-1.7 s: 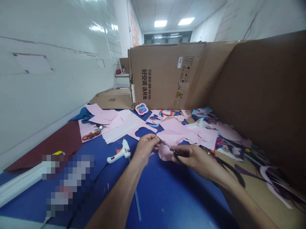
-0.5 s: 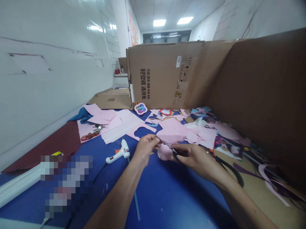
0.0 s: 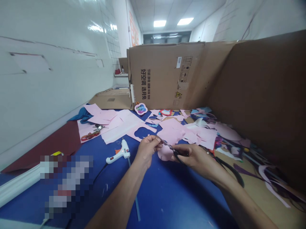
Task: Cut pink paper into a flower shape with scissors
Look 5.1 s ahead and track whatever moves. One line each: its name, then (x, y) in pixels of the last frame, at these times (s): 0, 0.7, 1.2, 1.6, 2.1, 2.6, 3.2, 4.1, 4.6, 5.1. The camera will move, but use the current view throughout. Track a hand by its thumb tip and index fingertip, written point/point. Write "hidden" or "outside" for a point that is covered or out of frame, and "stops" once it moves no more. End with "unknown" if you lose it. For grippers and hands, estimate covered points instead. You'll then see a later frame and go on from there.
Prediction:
right hand: (172, 156)/(166, 153) (173, 158)/(167, 154) (172, 158)/(167, 153) (173, 158)/(168, 156) (174, 159)/(170, 159) (174, 159)/(170, 157) (172, 157)/(166, 151) (173, 157)/(170, 157) (172, 157)/(171, 157) (173, 158)/(172, 160)

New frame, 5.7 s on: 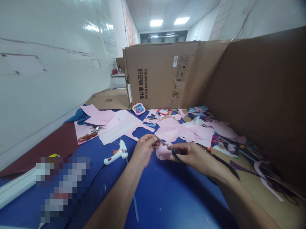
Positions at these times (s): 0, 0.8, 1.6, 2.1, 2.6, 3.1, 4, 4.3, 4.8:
right hand: (170, 157)/(170, 160) (171, 157)/(170, 159) (172, 158)/(170, 160) (174, 157)/(169, 157) (174, 156)/(167, 156) (172, 157)/(166, 154) (172, 157)/(169, 159) (173, 157)/(166, 154) (172, 157)/(167, 154)

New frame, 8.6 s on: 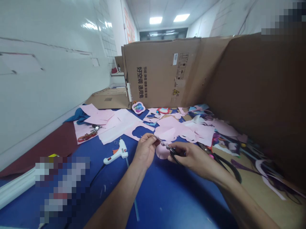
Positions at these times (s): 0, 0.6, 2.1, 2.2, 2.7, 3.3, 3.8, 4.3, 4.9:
black-handled scissors: (169, 149) (169, 149) (170, 148) (170, 148) (170, 149) (170, 148) (170, 149) (171, 149) (178, 151)
pink paper flower piece: (165, 133) (165, 133) (166, 135) (166, 135) (166, 135) (166, 134) (166, 139) (166, 136) (156, 130)
left hand: (158, 138)/(154, 138) (158, 137)/(155, 138) (160, 139)/(157, 140) (160, 138)/(157, 139) (161, 138)/(157, 139) (161, 138)/(157, 139) (160, 140)/(158, 141) (160, 139)/(157, 140) (150, 132)/(147, 134)

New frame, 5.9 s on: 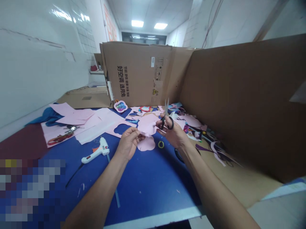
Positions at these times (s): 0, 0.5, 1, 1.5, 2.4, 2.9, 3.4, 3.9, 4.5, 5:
black-handled scissors: (166, 118) (167, 116) (165, 117) (151, 131) (146, 140) (146, 141) (145, 139) stops
pink paper flower piece: (148, 125) (149, 125) (149, 126) (138, 125) (135, 127) (136, 126) (139, 126) (140, 123) stops
left hand: (142, 132)/(138, 132) (144, 133)/(140, 133) (146, 134)/(143, 136) (134, 130)/(132, 131) (131, 129)/(129, 130) (133, 129)/(131, 130) (135, 130)/(133, 132) (137, 130)/(134, 132) stops
right hand: (165, 117)/(161, 115) (167, 117)/(162, 115) (164, 119)/(160, 117) (148, 137)/(147, 128) (142, 144)/(143, 147) (144, 147)/(143, 144) (145, 145)/(142, 141) (146, 143)/(143, 141) stops

